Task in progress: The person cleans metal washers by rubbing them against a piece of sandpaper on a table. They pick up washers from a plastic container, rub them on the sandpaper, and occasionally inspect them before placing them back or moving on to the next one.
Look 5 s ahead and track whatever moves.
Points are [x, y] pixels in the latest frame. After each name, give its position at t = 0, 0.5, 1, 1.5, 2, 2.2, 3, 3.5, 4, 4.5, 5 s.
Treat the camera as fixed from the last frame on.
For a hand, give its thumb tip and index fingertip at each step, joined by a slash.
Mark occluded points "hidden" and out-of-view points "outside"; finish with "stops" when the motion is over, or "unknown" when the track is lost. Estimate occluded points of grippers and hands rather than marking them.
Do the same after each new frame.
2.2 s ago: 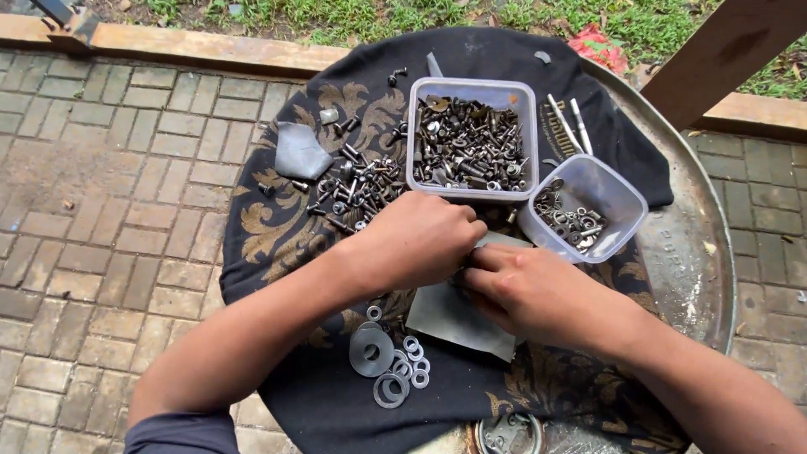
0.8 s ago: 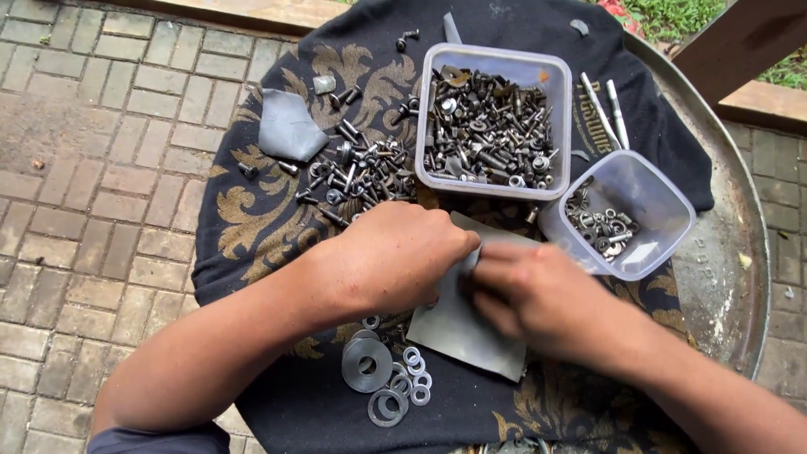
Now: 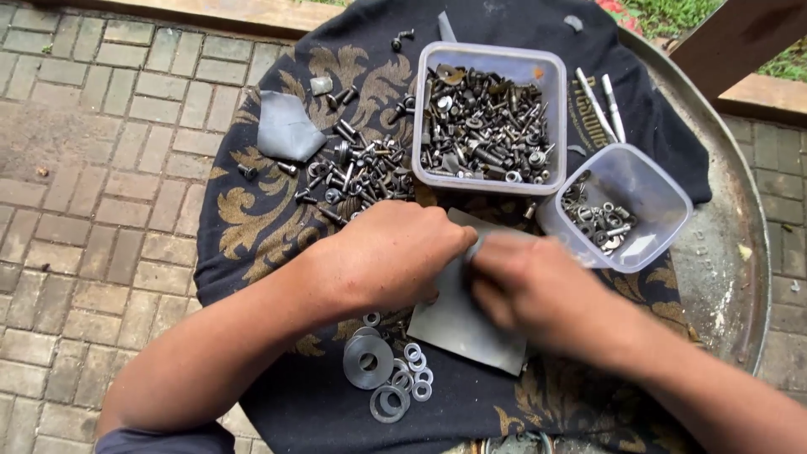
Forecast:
small metal washer: hidden hidden hidden [456, 286] [461, 281] [463, 279] [470, 271] [469, 273] hidden hidden hidden
right hand: [472, 297]/[476, 297] [472, 304]/[476, 303] [466, 304]/[477, 304] [470, 305]/[475, 305] [470, 300]/[475, 297] [471, 286]/[479, 289] [488, 282]/[490, 272] [485, 286]/[487, 276] [487, 299]/[482, 287] [481, 294]/[477, 289] [480, 297]/[473, 293]

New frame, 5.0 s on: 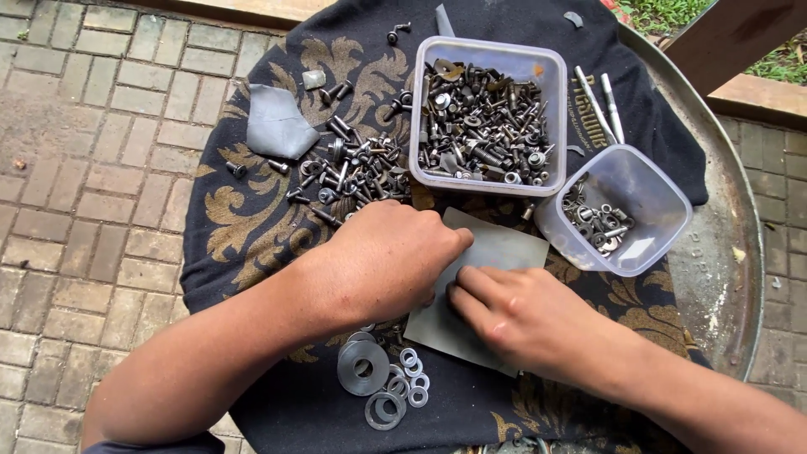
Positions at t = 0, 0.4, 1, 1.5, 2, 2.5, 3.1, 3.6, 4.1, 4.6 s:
right hand: [479, 302]/[472, 299] [490, 282]/[489, 283] [488, 300]/[491, 299] [494, 298]/[490, 292] [496, 304]/[481, 286] [519, 288]/[513, 284] [488, 274]/[506, 273] [488, 279]/[501, 277] [480, 297]/[493, 291] [479, 298]/[491, 294]

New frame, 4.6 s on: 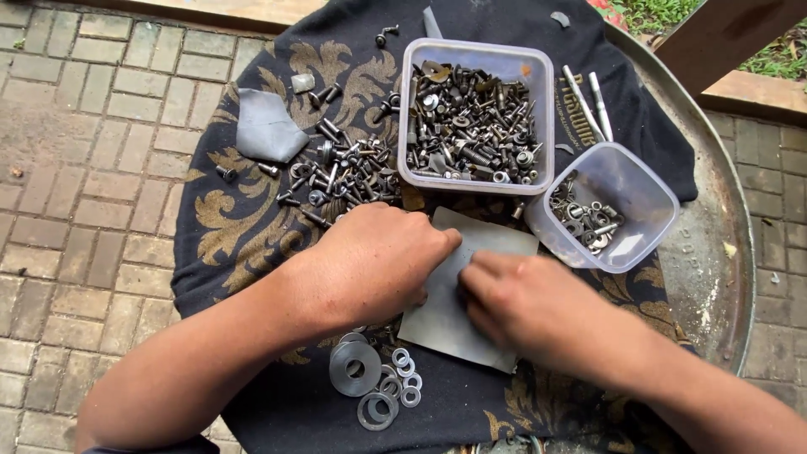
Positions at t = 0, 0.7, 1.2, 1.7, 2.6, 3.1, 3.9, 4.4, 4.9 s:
small metal washer: hidden hidden hidden hidden hidden hidden [490, 241] [507, 230] [505, 233]
left hand: [413, 284]/[427, 257] [414, 279]/[428, 258] [414, 277]/[430, 256] [413, 281]/[431, 256] [414, 281]/[428, 259] [415, 282]/[430, 255] [484, 263]/[470, 237] [503, 243]/[494, 225] [501, 242]/[498, 227]
right hand: [470, 295]/[482, 291] [476, 289]/[489, 290] [473, 298]/[485, 294] [473, 296]/[486, 293] [473, 270]/[490, 278] [474, 262]/[480, 264] [500, 236]/[493, 247] [520, 225]/[514, 237] [520, 230]/[506, 234]

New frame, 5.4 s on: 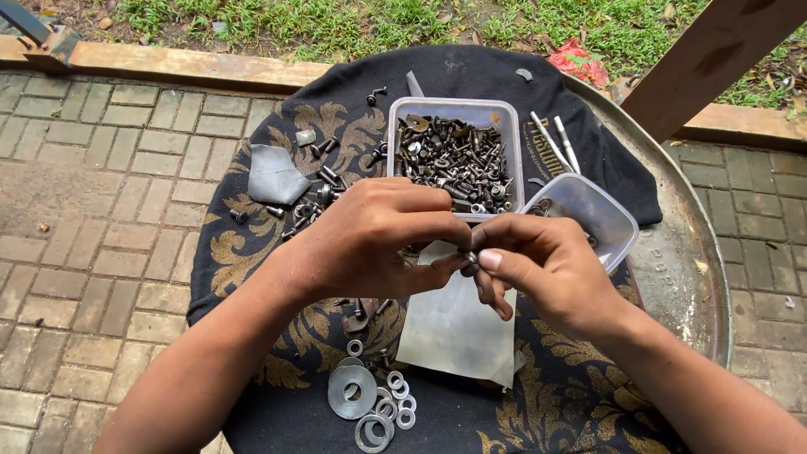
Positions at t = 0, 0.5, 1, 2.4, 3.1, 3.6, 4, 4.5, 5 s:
small metal washer: [472, 257] [456, 277] [444, 292] hidden hidden hidden hidden hidden [457, 298]
left hand: [461, 254]/[462, 243] [426, 287]/[433, 267] [414, 316]/[418, 279] [404, 305]/[440, 256] [409, 303]/[440, 263] [415, 311]/[435, 275] [402, 328]/[419, 286] [397, 347]/[418, 285] [429, 327]/[444, 265]
right hand: [481, 258]/[467, 253] [457, 303]/[460, 297] [446, 318]/[444, 314] [440, 357]/[448, 359] [438, 361]/[446, 363] [428, 354]/[434, 357] [445, 355]/[438, 353] [447, 357]/[438, 347] [460, 300]/[447, 304]

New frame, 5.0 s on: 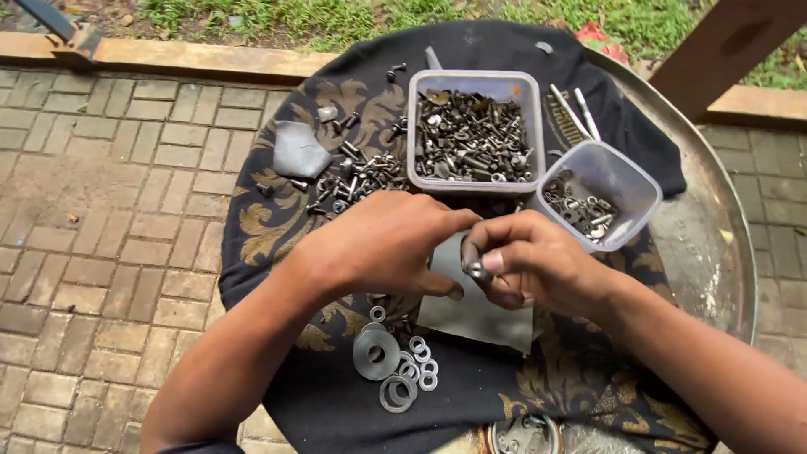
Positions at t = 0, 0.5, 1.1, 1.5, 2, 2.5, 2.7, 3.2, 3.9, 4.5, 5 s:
small metal washer: [478, 269] [482, 255] [430, 361] stops
wide silver metal ring: hidden hidden hidden hidden hidden hidden hidden hidden [591, 190] [482, 274] [494, 246]
left hand: [452, 292]/[466, 234] [449, 258]/[461, 231] [448, 264]/[450, 239] [451, 264]/[449, 242] [461, 281]/[473, 247] [460, 290]/[467, 249] [461, 289]/[469, 249] [462, 289]/[468, 250] [463, 288]/[470, 247] [456, 285]/[451, 256] [477, 185]/[498, 159]
right hand: [483, 266]/[469, 271] [493, 248]/[477, 261] [430, 360]/[444, 358] [475, 310]/[467, 295] [588, 165]/[592, 167] [586, 210]/[598, 213] [583, 216]/[588, 208] [591, 221]/[597, 222] [598, 189]/[587, 166] [496, 287]/[485, 274] [483, 289]/[493, 276]

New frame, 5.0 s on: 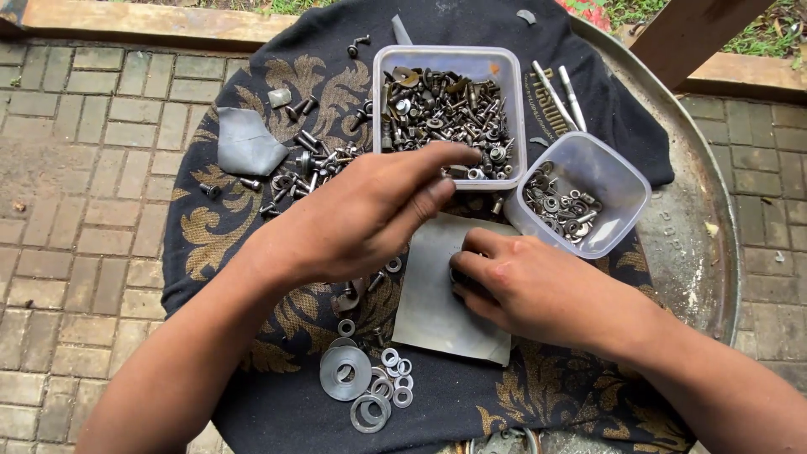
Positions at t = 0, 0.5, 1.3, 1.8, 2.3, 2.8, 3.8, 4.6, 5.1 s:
wide silver metal ring: [469, 257] [487, 222] [496, 210] [478, 214] [487, 225] hidden hidden [469, 270] hidden
left hand: [448, 194]/[473, 157] [416, 168]/[494, 116] [335, 202]/[473, 80] [371, 329]/[522, 111] [399, 381]/[535, 136] [365, 440]/[525, 127] outside/[582, 219] [527, 343]/[521, 327] outside/[538, 383]
right hand: [458, 295]/[469, 279] [483, 232]/[501, 196] [493, 225]/[507, 187] [489, 225]/[485, 214] [497, 232]/[487, 207] [475, 247]/[475, 229] [458, 270]/[470, 252] [534, 225]/[517, 200] [491, 295]/[477, 276]

